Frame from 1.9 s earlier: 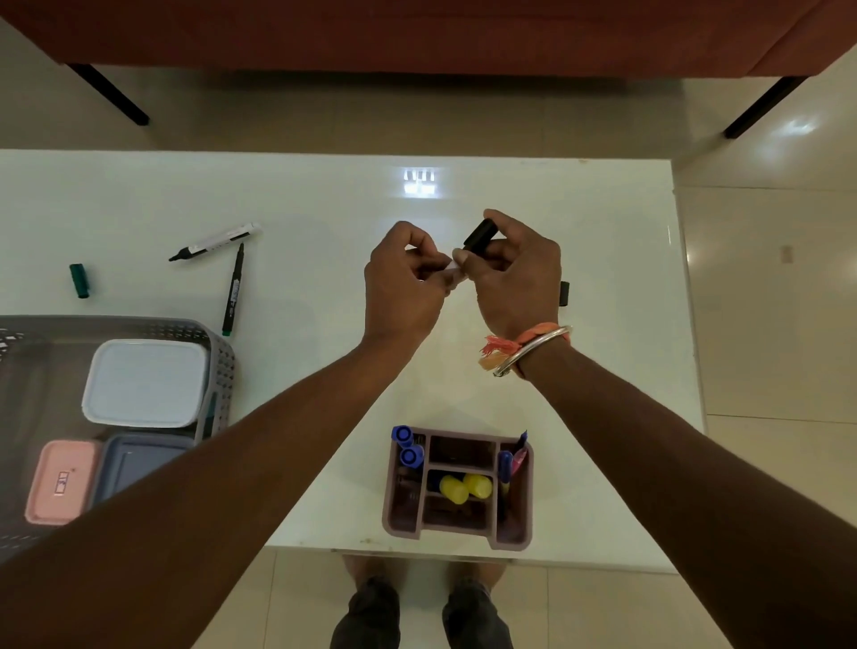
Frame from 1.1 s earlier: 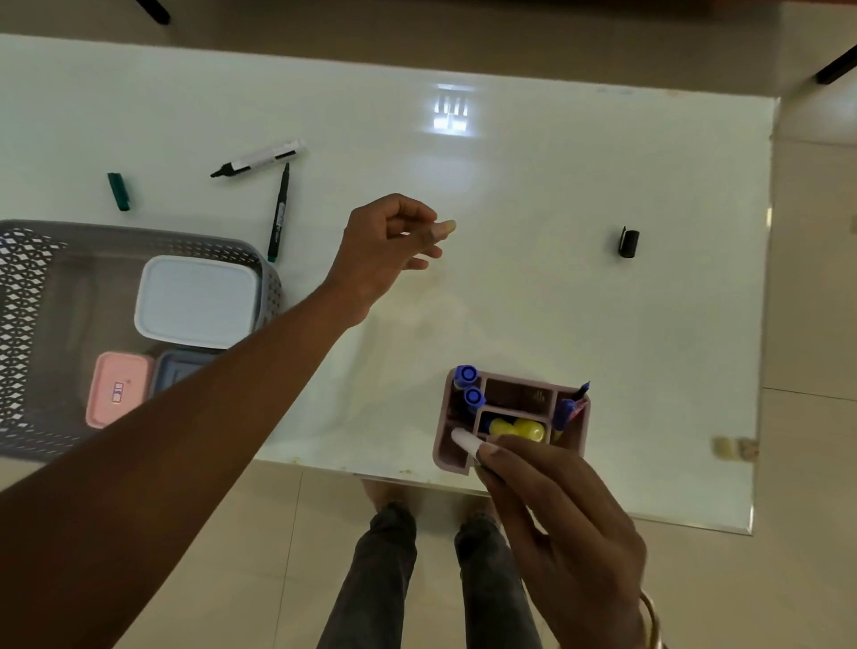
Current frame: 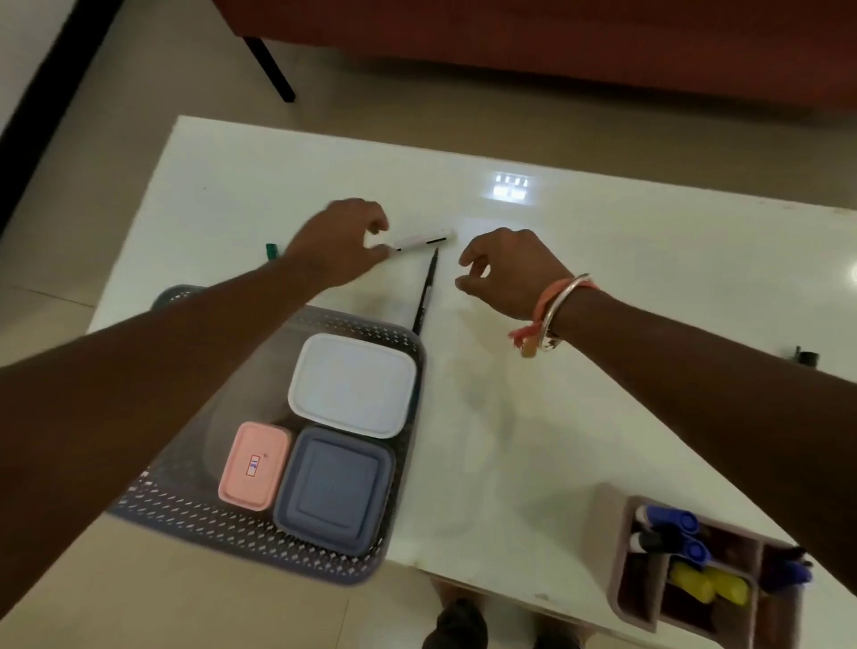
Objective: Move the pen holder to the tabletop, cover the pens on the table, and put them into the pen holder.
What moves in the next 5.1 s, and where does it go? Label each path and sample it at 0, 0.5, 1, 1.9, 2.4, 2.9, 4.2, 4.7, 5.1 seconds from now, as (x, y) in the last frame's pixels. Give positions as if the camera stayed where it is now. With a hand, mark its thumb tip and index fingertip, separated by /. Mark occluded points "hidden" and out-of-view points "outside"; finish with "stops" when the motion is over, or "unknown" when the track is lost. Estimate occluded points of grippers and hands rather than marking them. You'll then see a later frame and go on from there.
white marker with black label: (415, 244) (408, 182) (586, 252) (718, 291) (772, 291) outside hidden (638, 557) (638, 557)
black marker cap: (806, 357) (778, 356) (752, 355) (793, 362) (818, 359) outside hidden (630, 551) (630, 551)
thin black pen with green end: (426, 289) (426, 289) (426, 289) (426, 289) (426, 289) (426, 289) (405, 276) (380, 280) (471, 271)
green pen cap: (272, 250) (272, 250) (272, 250) (272, 250) (272, 250) (272, 250) (265, 247) (315, 235) (434, 215)
left hand: (391, 247)/(380, 231) (405, 197)/(395, 198) (612, 271)/(594, 269) (774, 317)/(752, 314) (833, 323)/(817, 313) (624, 359)/(597, 326) (285, 249)/(269, 242) (318, 227)/(314, 220) (429, 208)/(426, 196)
right hand: (459, 277)/(460, 262) (736, 328)/(790, 307) (736, 368)/(744, 346) (806, 383)/(803, 368) outside/(837, 364) outside (400, 280)/(418, 264) (373, 267)/(370, 260) (467, 256)/(464, 247)

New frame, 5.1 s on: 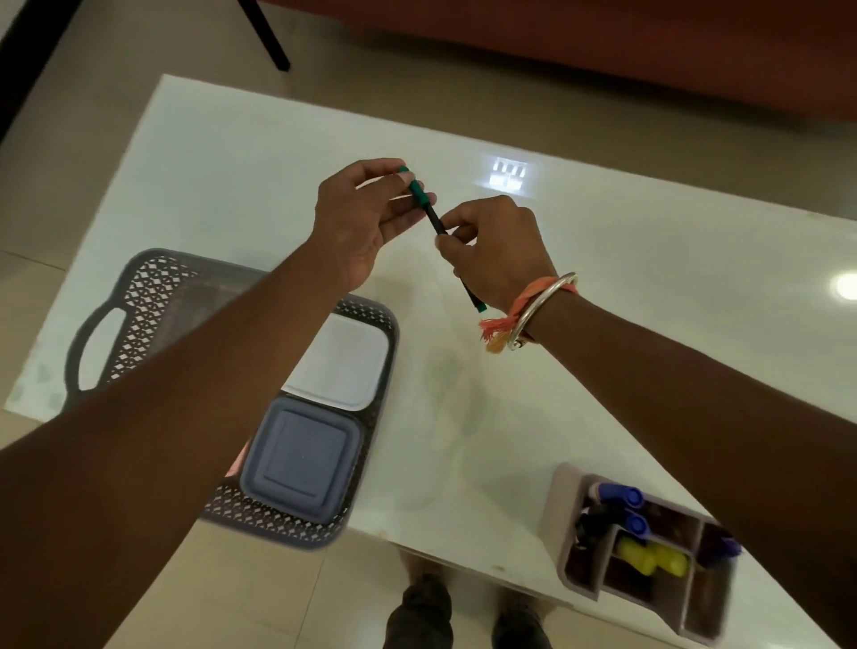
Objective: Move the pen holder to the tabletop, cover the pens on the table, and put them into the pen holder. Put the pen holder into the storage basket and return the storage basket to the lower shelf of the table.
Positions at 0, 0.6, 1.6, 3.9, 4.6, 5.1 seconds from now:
thin black pen with green end: (450, 250) (657, 297) (159, 310) stops
green pen cap: (415, 190) (716, 221) (127, 295) stops
mauve pen holder: (643, 553) (643, 553) (643, 553) (96, 369) (75, 371) (5, 403)
left hand: (412, 184)/(411, 172) (780, 256)/(794, 229) (579, 432)/(590, 415) (45, 388)/(93, 382) (77, 397)/(80, 384) (107, 512)/(26, 457)
right hand: (447, 234)/(445, 226) (799, 314)/outside (839, 644)/(826, 568) (113, 270)/(162, 331) (121, 269)/(168, 325) (158, 408)/(205, 369)

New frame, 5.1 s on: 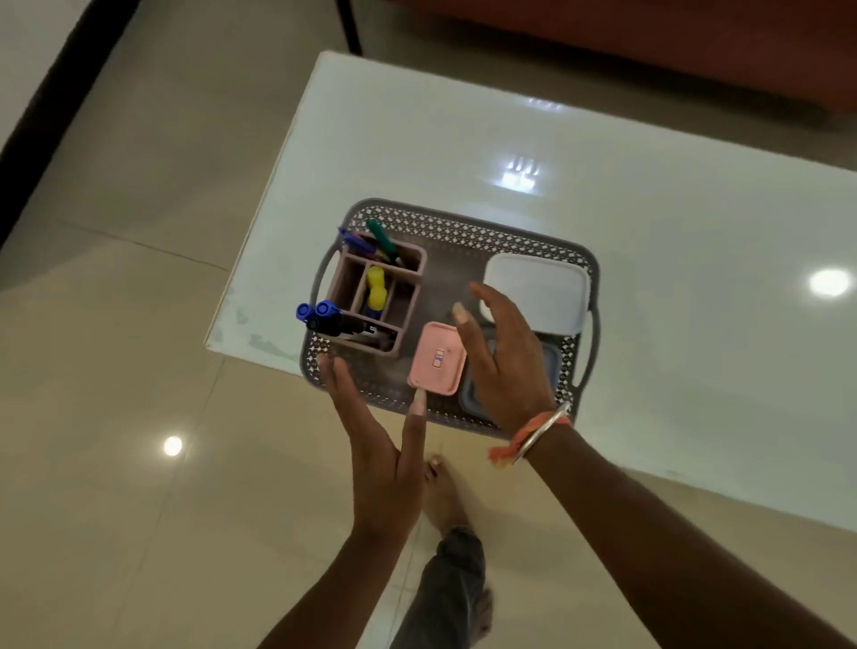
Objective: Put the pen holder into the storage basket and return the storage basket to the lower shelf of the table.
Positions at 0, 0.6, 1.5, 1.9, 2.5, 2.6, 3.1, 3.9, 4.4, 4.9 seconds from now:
gray perforated storage basket: (450, 318) (450, 318) (450, 325) (442, 294) (367, 524) (358, 553) (366, 521) (403, 383) (406, 383) (406, 374)
left hand: (418, 400)/(340, 357) (406, 426)/(390, 345) (317, 293)/(346, 294) (245, 224)/(305, 233) (158, 485)/(258, 456) (172, 501)/(254, 478) (263, 518)/(297, 488) (324, 346)/(361, 366) (377, 427)/(380, 406) (383, 406)/(384, 380)
right hand: (461, 313)/(471, 289) (517, 453)/(562, 393) (578, 369)/(563, 363) (633, 367)/(597, 372) (524, 648)/(509, 610) outside/(496, 628) (450, 555)/(452, 537) (465, 394)/(464, 382) (409, 434)/(417, 405) (413, 419)/(420, 389)

